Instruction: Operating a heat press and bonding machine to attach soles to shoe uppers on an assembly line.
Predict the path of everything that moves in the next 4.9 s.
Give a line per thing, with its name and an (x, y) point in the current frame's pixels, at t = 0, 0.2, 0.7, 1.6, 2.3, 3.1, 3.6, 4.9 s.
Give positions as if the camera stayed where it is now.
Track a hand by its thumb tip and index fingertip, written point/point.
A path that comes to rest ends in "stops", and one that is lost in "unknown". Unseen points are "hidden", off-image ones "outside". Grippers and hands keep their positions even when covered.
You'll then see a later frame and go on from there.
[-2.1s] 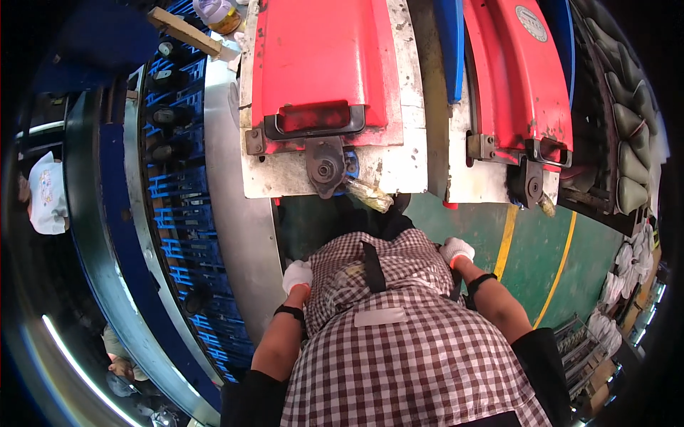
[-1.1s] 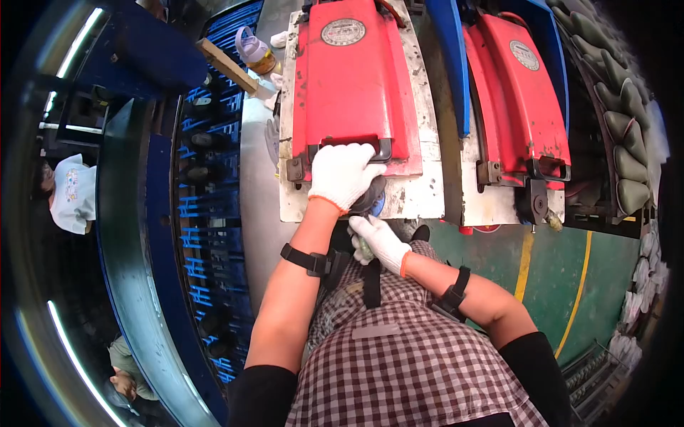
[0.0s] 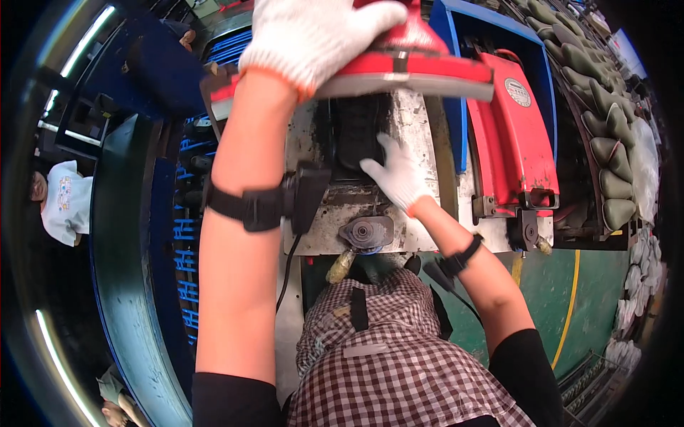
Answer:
red press lid: (369, 53) (357, 29) (349, 40) (349, 40) (349, 40) (349, 40) (349, 40) (372, 111)
olive shoe with black sole: (358, 133) (357, 112) (314, 187) (206, 243) (200, 235) (200, 235) (200, 235) hidden
olive shoe with black sole: hidden hidden hidden hidden (220, 337) (226, 345) (315, 187) (360, 166)
left hand: (400, 9)/outside outside (295, 224)/(305, 206) (206, 238)/(198, 244) (210, 339)/(212, 349) (226, 341)/(229, 333) (310, 243)/(310, 216) (402, 68)/(376, 63)
right hand: (361, 166)/(382, 137) (337, 159)/(361, 118) (358, 209)/(339, 183) (356, 241)/(348, 220) (361, 235)/(350, 216) (350, 237)/(347, 220) (319, 230)/(332, 176) (405, 193)/(407, 190)

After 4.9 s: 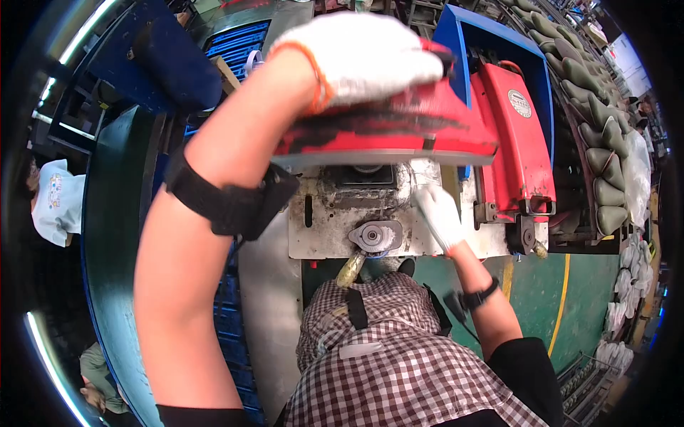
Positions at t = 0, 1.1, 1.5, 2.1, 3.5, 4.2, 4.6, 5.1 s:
red press lid: (390, 117) (363, 119) (367, 120) stops
tape-wrapped locking lever: (351, 269) (398, 251) stops
left hand: (433, 79)/(402, 71) (394, 211)/(374, 203) (393, 212)/(379, 206) (394, 212)/(381, 205) (383, 206)/(379, 204) stops
right hand: (411, 198)/(412, 196) (396, 255)/(400, 226) (388, 255)/(394, 224) (391, 254)/(396, 228) stops

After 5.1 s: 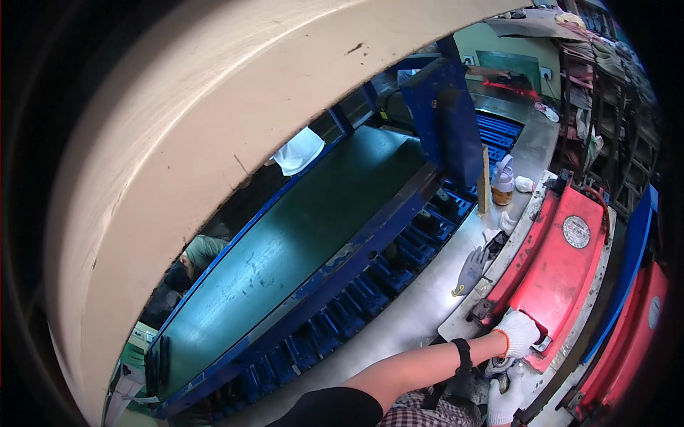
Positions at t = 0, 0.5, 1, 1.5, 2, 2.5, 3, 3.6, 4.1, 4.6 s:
olive shoe with black sole: hidden hidden hidden hidden hidden hidden (617, 370) (476, 331) (406, 268) (395, 253)
left hand: (522, 348)/(520, 341) (533, 362)/(521, 343) (534, 355)/(523, 341) (548, 336)/(550, 330) unknown

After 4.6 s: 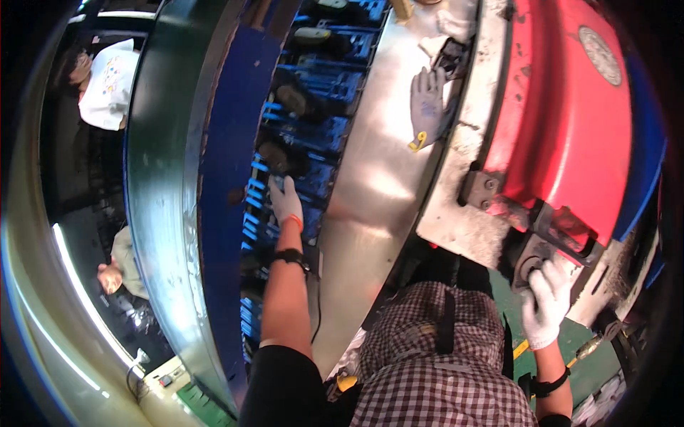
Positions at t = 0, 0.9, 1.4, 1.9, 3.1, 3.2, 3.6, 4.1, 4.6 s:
olive shoe with black sole: (278, 158) (330, 173) hidden hidden hidden hidden hidden hidden hidden
olive shoe with black sole: hidden (268, 261) (616, 302) hidden hidden hidden hidden hidden hidden
left hand: (287, 177)/(270, 180) (268, 271)/(277, 259) (514, 341)/(522, 254) unknown
right hand: (533, 293)/(533, 275) (513, 286)/(518, 265) (540, 378)/(597, 298) (643, 300)/(653, 274) (606, 326)/(607, 317) (588, 332)/(586, 325) (585, 333)/(579, 321) (600, 329)/(602, 321) (617, 313)/(622, 308)

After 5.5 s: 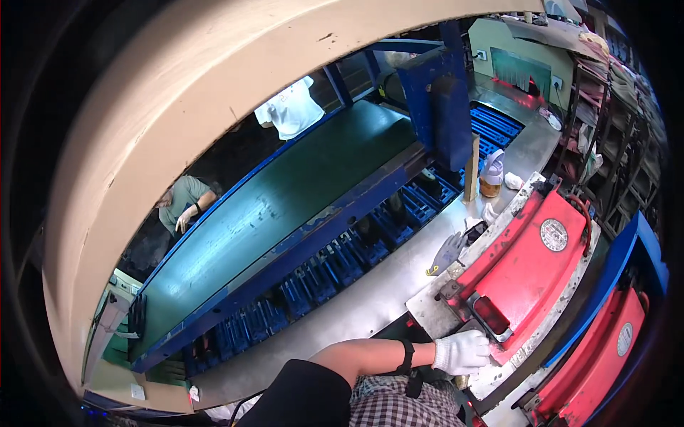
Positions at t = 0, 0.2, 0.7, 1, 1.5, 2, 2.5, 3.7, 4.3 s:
red press lid: (527, 272) (527, 272) (528, 269) (525, 269) (528, 269) (527, 269) (531, 271) (550, 246) (550, 246)
tape-wrapped locking lever: (462, 375) (462, 375) (462, 375) (462, 375) (461, 370) (433, 366) (430, 358) (425, 346) (425, 346)
olive shoe with black sole: hidden hidden hidden hidden hidden hidden hidden (515, 293) (472, 287)
left hand: (474, 371)/(480, 362) (483, 359)/(499, 345) (489, 341)/(491, 326) (488, 347)/(486, 330) (493, 348)/(487, 330) (495, 348)/(490, 330) (496, 338)/(496, 326) (457, 279)/(457, 243) (447, 285)/(465, 293)
right hand: outside outside outside outside (455, 371)/(465, 363) (436, 354)/(428, 364) (432, 351)/(428, 363) (496, 293)/(532, 289) (474, 308)/(482, 290)

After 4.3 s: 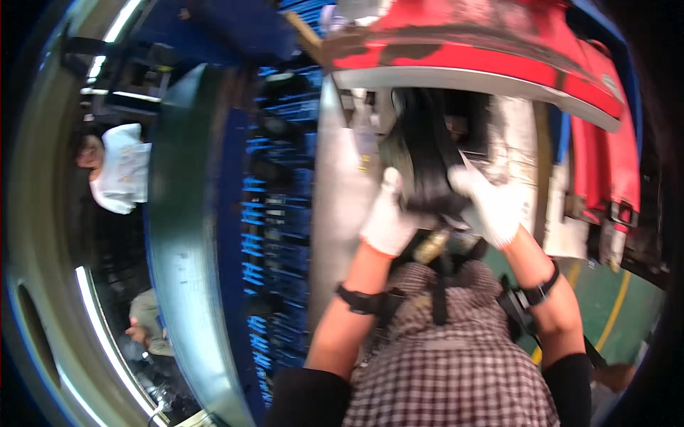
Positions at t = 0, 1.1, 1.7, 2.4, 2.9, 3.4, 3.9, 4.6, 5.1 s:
red press lid: (476, 37) (476, 37) (476, 37) (476, 37) (476, 37) (476, 37) (476, 37) (494, 43) (484, 70)
olive shoe with black sole: (425, 160) (266, 206) (267, 201) (267, 201) (267, 201) hidden hidden hidden hidden
olive shoe with black sole: hidden hidden hidden hidden (257, 320) (292, 303) (442, 154) (447, 120) hidden
left hand: (391, 173)/(417, 161) (304, 224)/(284, 226) (343, 266)/(329, 264) (297, 292)/(282, 309) (269, 290)/(276, 285) (279, 307)/(285, 297) (424, 194)/(413, 164) outside (521, 107)/(506, 83)
right hand: (446, 174)/(433, 143) (447, 218)/(443, 197) unknown

